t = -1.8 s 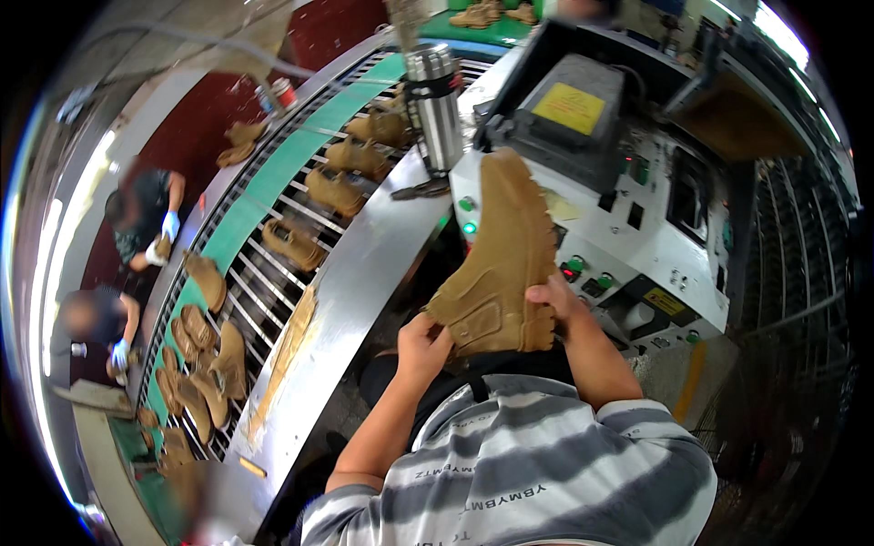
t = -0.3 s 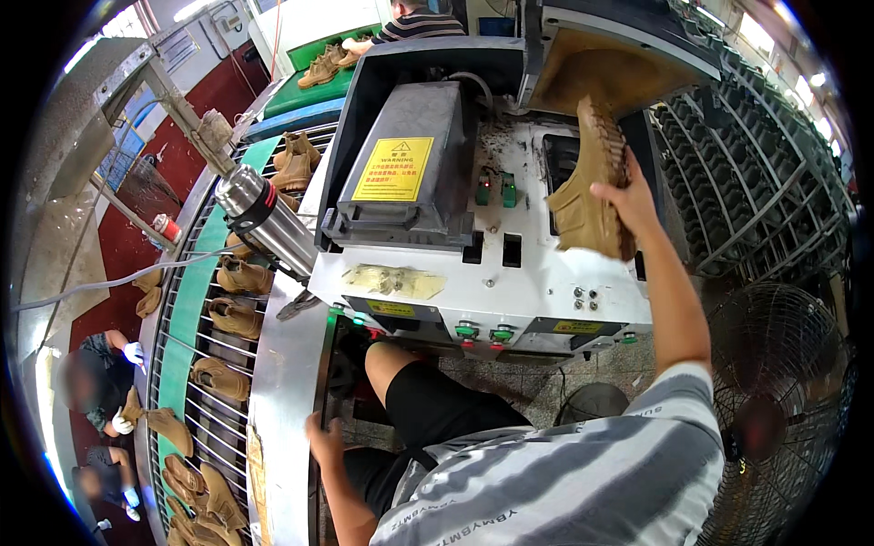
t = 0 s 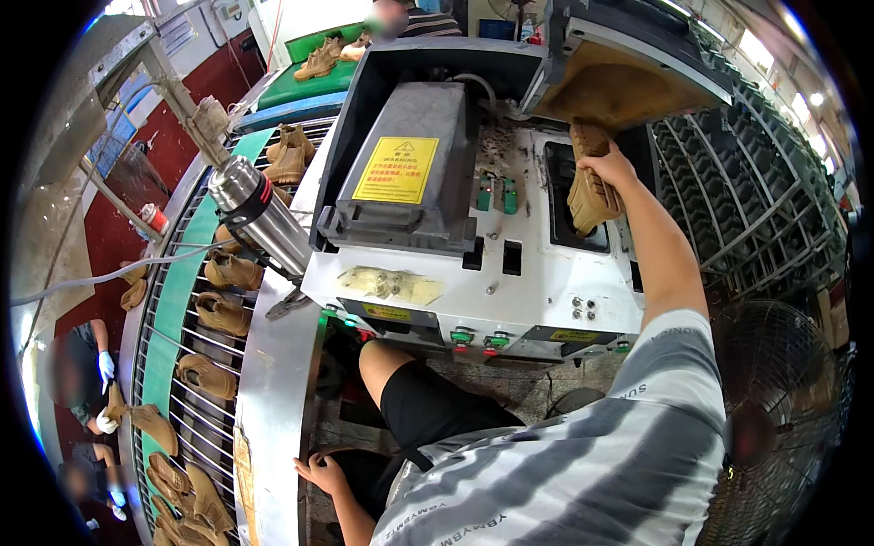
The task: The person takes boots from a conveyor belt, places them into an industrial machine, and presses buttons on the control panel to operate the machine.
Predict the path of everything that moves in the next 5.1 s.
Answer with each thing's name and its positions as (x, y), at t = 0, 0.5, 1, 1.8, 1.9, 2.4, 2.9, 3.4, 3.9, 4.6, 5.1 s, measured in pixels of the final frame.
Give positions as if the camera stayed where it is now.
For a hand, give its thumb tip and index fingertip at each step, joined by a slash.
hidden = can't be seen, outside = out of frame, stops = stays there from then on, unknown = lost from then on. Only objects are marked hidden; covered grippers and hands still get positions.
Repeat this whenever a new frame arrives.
tan suede boot: (593, 180) (579, 187) (581, 196) stops
tan suede boot: hidden hidden (409, 170) (415, 168) (421, 167) (431, 153) (308, 349) (212, 438) (206, 423) stops
tan suede boot: (154, 429) (154, 429) (154, 429) (154, 429) (154, 429) (154, 429) (154, 429) (154, 429) (154, 429) (158, 423) (153, 473)
left hand: (324, 462)/(319, 459) (329, 444)/(322, 443) (504, 362)/(504, 360) (283, 440)/(288, 447) (283, 440)/(289, 447) (287, 441)/(292, 447) (294, 425)/(309, 374) (211, 447)/(211, 442) (218, 430)/(207, 434) (168, 445)/(181, 445) (127, 454)/(125, 460)
right hand: (583, 164)/(606, 142) (571, 184)/(594, 173) (638, 341)/(628, 350) (408, 158)/(447, 136) (407, 154)/(454, 135) (413, 126)/(452, 112) (323, 353)/(323, 319) (330, 449)/(342, 450) (252, 431)/(254, 426) (255, 446)/(257, 441) (252, 445)/(254, 441)

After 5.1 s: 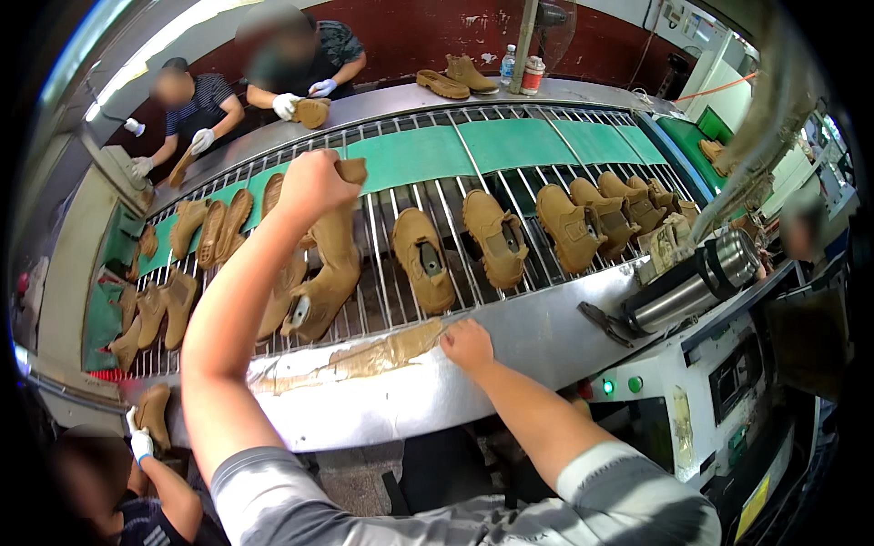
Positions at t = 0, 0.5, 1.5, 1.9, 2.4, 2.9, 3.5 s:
tan suede boot: (336, 225) (464, 448) (627, 501) (642, 503) (739, 429) (736, 380) (744, 377)
left hand: (345, 176)/(326, 171) (404, 354)/(425, 350) (558, 530)/(568, 495) (563, 533)/(583, 492) (481, 384)/(473, 389) (443, 382)/(437, 388) (446, 382)/(437, 389)
right hand: (445, 336)/(452, 336) (501, 431)/(447, 426) (633, 526)/(634, 447) (638, 538)/(670, 447) (736, 442)/(763, 415) (753, 363)/(763, 373) (730, 371)/(747, 372)

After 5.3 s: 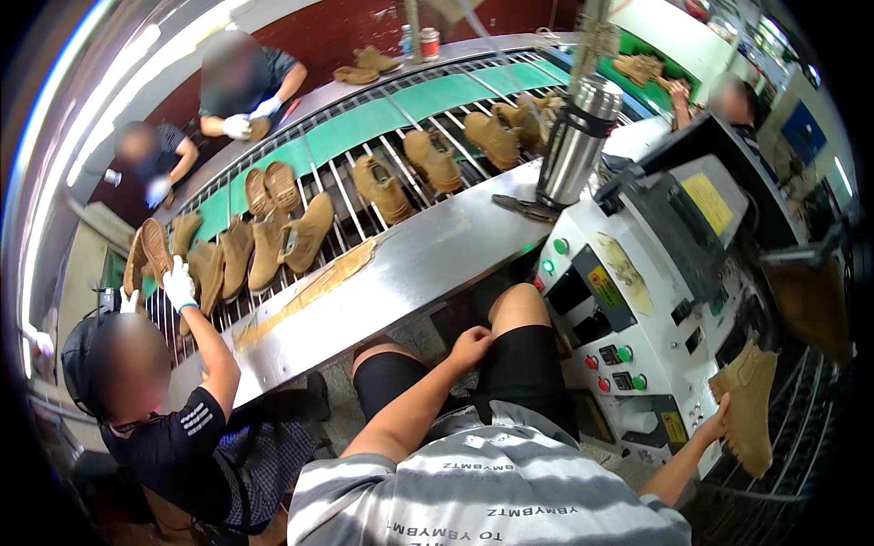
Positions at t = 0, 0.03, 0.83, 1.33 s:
tan suede boot: (746, 403) (744, 398) (314, 316) (342, 308)
left hand: (493, 337)/(493, 338) (502, 339)/(502, 337) (318, 337)/(316, 328) (349, 345)/(325, 330)
right hand: (724, 395)/(728, 395) (720, 393)/(722, 392) (487, 297)/(492, 276) (494, 299)/(520, 276)

